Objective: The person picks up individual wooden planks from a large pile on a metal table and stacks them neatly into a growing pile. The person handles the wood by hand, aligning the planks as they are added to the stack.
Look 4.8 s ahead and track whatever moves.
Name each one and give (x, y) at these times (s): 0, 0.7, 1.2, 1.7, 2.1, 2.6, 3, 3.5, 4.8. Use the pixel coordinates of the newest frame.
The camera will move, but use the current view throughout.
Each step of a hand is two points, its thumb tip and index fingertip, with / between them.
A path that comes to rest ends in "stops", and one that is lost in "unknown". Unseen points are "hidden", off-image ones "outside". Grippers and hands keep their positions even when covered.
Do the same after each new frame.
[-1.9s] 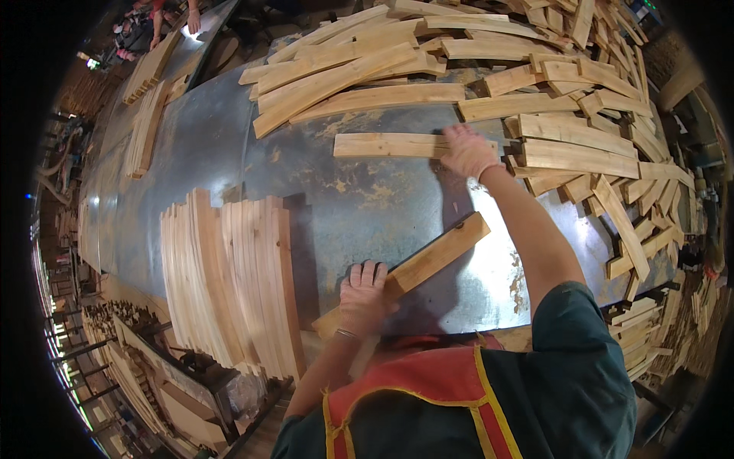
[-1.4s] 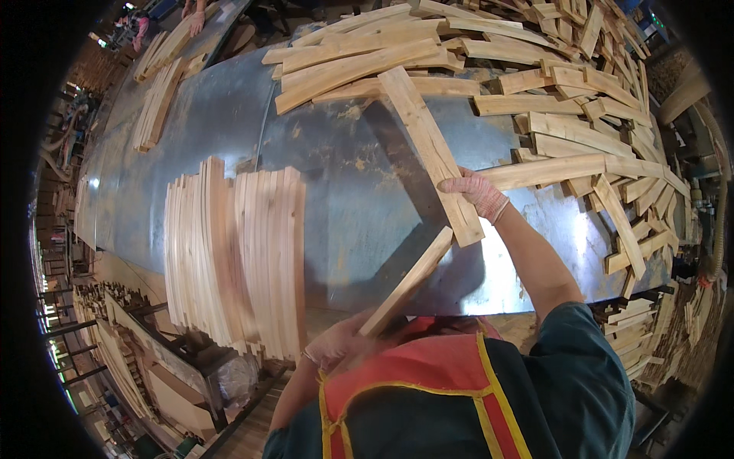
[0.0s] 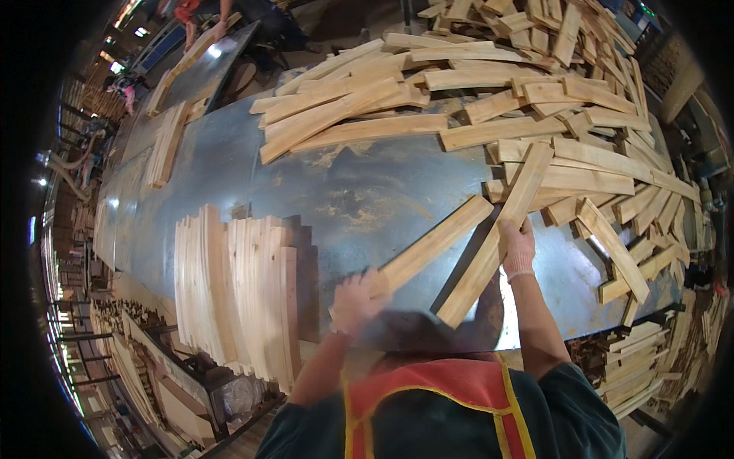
wooden plank: (413, 259) (280, 300) hidden hidden hidden hidden hidden hidden hidden
wooden plank: (499, 235) (305, 279) hidden hidden hidden hidden hidden hidden hidden
wooden plank: (570, 180) (570, 180) (463, 200) (430, 230) (354, 243) (274, 282) (318, 308) (202, 286) hidden
wooden plank: hidden hidden hidden (521, 152) (495, 191) (304, 274) (302, 271) (302, 271) hidden
left hand: (388, 297)/(370, 267) (313, 352)/(298, 334) (343, 332)/(325, 305) (376, 295)/(356, 264) (365, 315)/(348, 292) (300, 329)/(297, 315) (311, 323)/(303, 299) (226, 305)/(208, 297) (388, 320)/(381, 288)
right hand: (503, 220)/(514, 211) (310, 316)/(313, 300) (445, 223)/(438, 206) (550, 174)/(549, 143) (503, 213)/(507, 177) (308, 291)/(321, 290) (358, 321)/(340, 302) (545, 192)/(562, 165) (570, 283)/(591, 283)

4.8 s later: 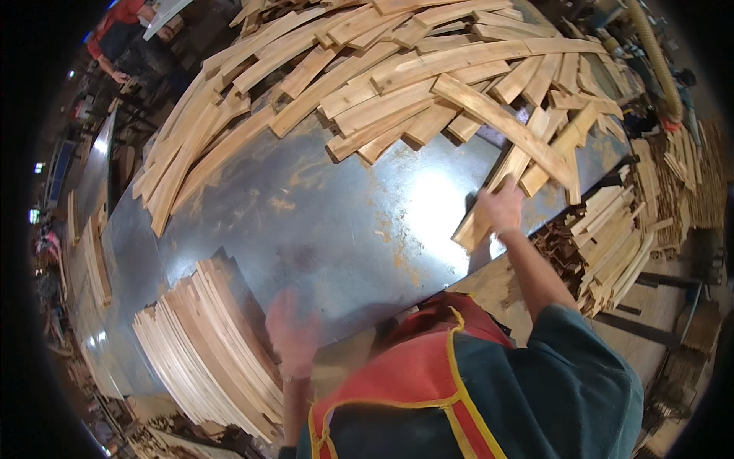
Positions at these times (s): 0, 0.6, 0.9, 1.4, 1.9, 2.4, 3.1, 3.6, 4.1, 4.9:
wooden plank: (501, 178) (351, 229) (261, 292) (252, 319) hidden hidden hidden hidden hidden hidden
wooden plank: (510, 129) (448, 161) (300, 278) (247, 325) hidden hidden hidden hidden hidden hidden
wooden plank: hidden (358, 114) (358, 114) (304, 158) (268, 271) (274, 272) (262, 314) hidden hidden hidden
wooden plank: hidden hidden hidden (405, 100) (374, 153) (316, 228) (252, 316) hidden hidden hidden
wooden plank: hidden hidden hidden hidden hidden hidden (340, 147) (345, 261) (314, 284) hidden
wooden plank: hidden hidden hidden hidden hidden hidden hidden (451, 121) (380, 233) hidden
left hand: (311, 318)/(286, 294) (341, 302)/(323, 280) (295, 333)/(290, 325) (290, 361)/(262, 349) (320, 292)/(277, 286) (305, 326)/(279, 315) (298, 353)/(271, 342) (345, 287)/(313, 264) (326, 330)/(329, 320) (340, 323)/(304, 303)
right hand: (480, 193)/(508, 180) (448, 183)/(457, 145) (307, 268)/(319, 256) (299, 203)/(282, 170) (373, 144)/(387, 110) (322, 218)/(324, 205) (329, 166)/(314, 147) (446, 81)/(468, 61) (365, 186)/(365, 149) (417, 170)/(401, 161)

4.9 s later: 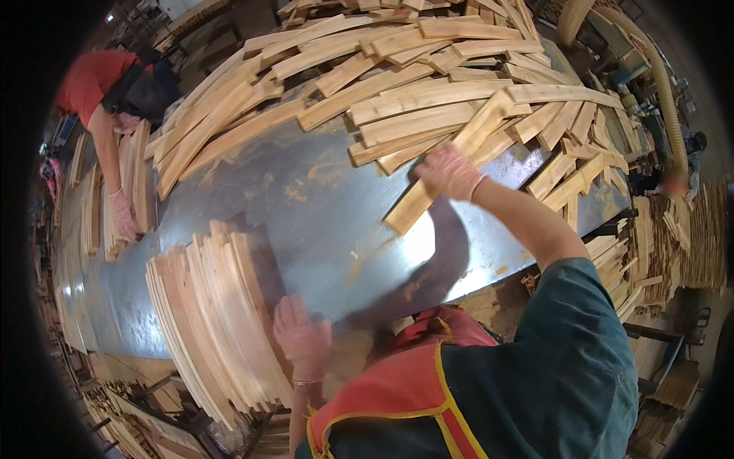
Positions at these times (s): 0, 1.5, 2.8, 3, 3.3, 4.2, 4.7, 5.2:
small bunch of wooden planks: (424, 118) (424, 118) (414, 234) (391, 248) (338, 282) (287, 297) (287, 297) hidden
wooden plank: hidden hidden hidden hidden (396, 226) (413, 207) (365, 276) (392, 338)
left hand: (326, 323)/(295, 295) (296, 347)/(269, 334) (379, 276)/(396, 269) (371, 307)/(375, 279) (349, 340)/(315, 310) (245, 331)/(219, 334) (238, 333)/(221, 331) (322, 348)/(328, 337)
right hand: (429, 190)/(416, 178) (337, 190)/(338, 173) (415, 286)/(413, 257) (408, 282)/(408, 263) (371, 308)/(374, 277) (402, 201)/(430, 168) (367, 306)/(379, 259) (419, 320)/(407, 278)

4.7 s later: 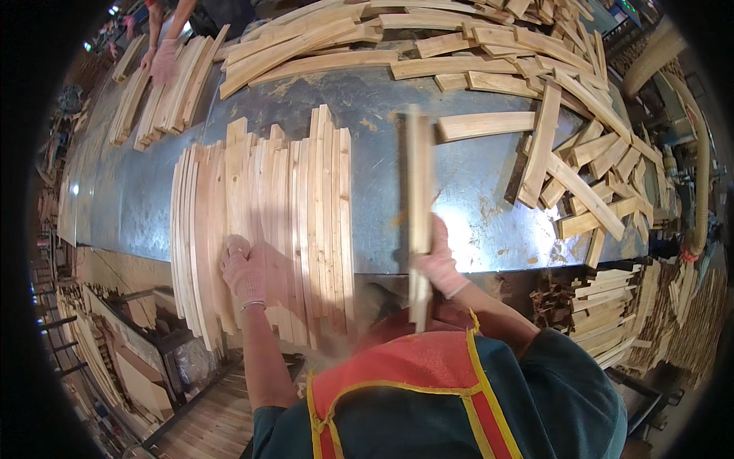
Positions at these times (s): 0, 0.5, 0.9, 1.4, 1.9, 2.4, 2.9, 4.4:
wooden plank: (420, 218) (453, 266) (606, 268) (595, 287) hidden hidden hidden hidden
wooden plank: (539, 143) (539, 143) (539, 143) (536, 136) (519, 189) (435, 227) (366, 205) hidden
wooden plank: hidden hidden hidden hidden (585, 171) (585, 171) (568, 151) (379, 233)
wooden plank: hidden hidden (455, 124) (455, 124) (455, 124) (455, 124) (455, 124) (376, 225)
left hand: (255, 248)/(237, 242) (358, 274)/(374, 259) (480, 183)/(475, 142) (515, 169)/(505, 131) (496, 241)/(486, 222) (412, 310)/(404, 278) (434, 226)/(415, 190) (389, 337)/(378, 318)
right hand: (403, 254)/(428, 213) (465, 270)/(466, 226) (570, 296)/(571, 293) (595, 275)/(595, 280) (582, 260)/(594, 247) (528, 186)/(539, 168) (564, 170)/(575, 150) (386, 223)/(397, 198)

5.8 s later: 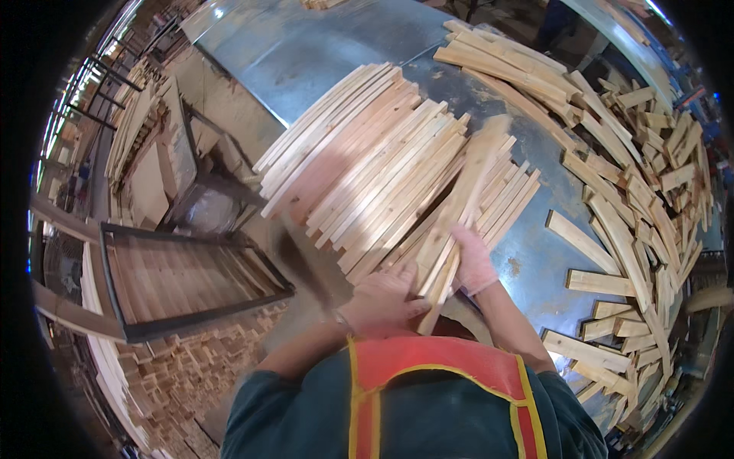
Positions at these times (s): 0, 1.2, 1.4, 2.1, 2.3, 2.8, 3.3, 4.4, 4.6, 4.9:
row of stacked wooden planks: (384, 172) (375, 154) (360, 136) (318, 114) stops
wooden plank: hidden (569, 199) (569, 199) (578, 209) (556, 219) (474, 227) (382, 143) hidden hidden hidden
wooden plank: hidden hidden hidden (585, 355) (585, 355) (576, 351) (408, 158) hidden hidden hidden
wide bundle of wooden planks: hidden hidden hidden hidden hidden hidden hidden (383, 145) (400, 120) (425, 5)
left hand: (416, 308)/(409, 262) (313, 160)/(296, 128) (293, 133)/(281, 106) (342, 170)/(347, 137) (402, 198)/(423, 164) (440, 228)/(455, 214) (365, 168)/(350, 159) (367, 121)/(357, 121) (381, 95)/(371, 95) (365, 7)/outside
right hand: (459, 223)/(452, 217) (444, 218)/(458, 229) (400, 186)/(415, 211) (563, 216)/(573, 214) (540, 229)/(548, 220) (563, 343)/(572, 353) (383, 195)/(400, 188) (401, 144)/(420, 158) (418, 119)/(432, 124) (444, 49)/(488, 38)

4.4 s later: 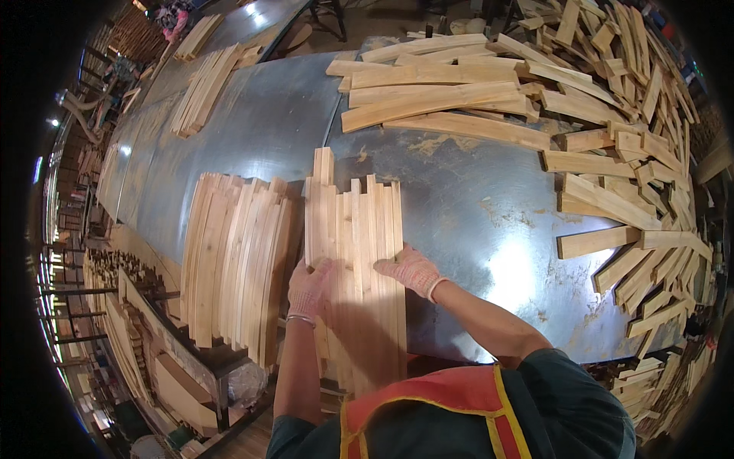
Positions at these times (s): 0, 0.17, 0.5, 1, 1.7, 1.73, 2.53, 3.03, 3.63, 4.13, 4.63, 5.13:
wide bundle of wooden planks: (358, 270) (362, 253) (294, 149) (336, 279) (321, 283) (321, 283) hidden hidden hidden hidden hidden hidden
wooden plank: (599, 241) (599, 241) (599, 241) (599, 241) (566, 270) (568, 268) (373, 284) (369, 284) hidden hidden hidden hidden
wooden plank: hidden hidden hidden hidden hidden hidden (374, 336) (374, 336) (477, 255) (498, 191) hidden hidden
wooden plank: hidden hidden hidden hidden hidden hidden (452, 237) (452, 237) (452, 237) (386, 166) hidden hidden
wooden plank: hidden hidden hidden hidden hidden hidden hidden hidden hidden (576, 294) (526, 275) (383, 269)
left hand: (327, 258)/(315, 254) (324, 243)/(312, 237) (224, 226)/(210, 187) (282, 290)/(288, 277) (368, 352)/(349, 327) (360, 357)/(341, 334) (309, 361)/(320, 364) (283, 349)/(295, 329) (309, 334)/(287, 307) (447, 278)/(422, 248) (362, 328)/(343, 305) (372, 327)/(351, 297)
right hand: (376, 266)/(400, 254) (382, 253)/(395, 230) (375, 232)/(422, 143) (382, 321)/(388, 293) (533, 282)/(539, 247) (542, 281)/(546, 247) (365, 280)/(378, 265) (387, 291)/(398, 269) (493, 229)/(495, 188) (455, 256)/(476, 196) (518, 278)/(530, 246) (399, 257)/(412, 236)

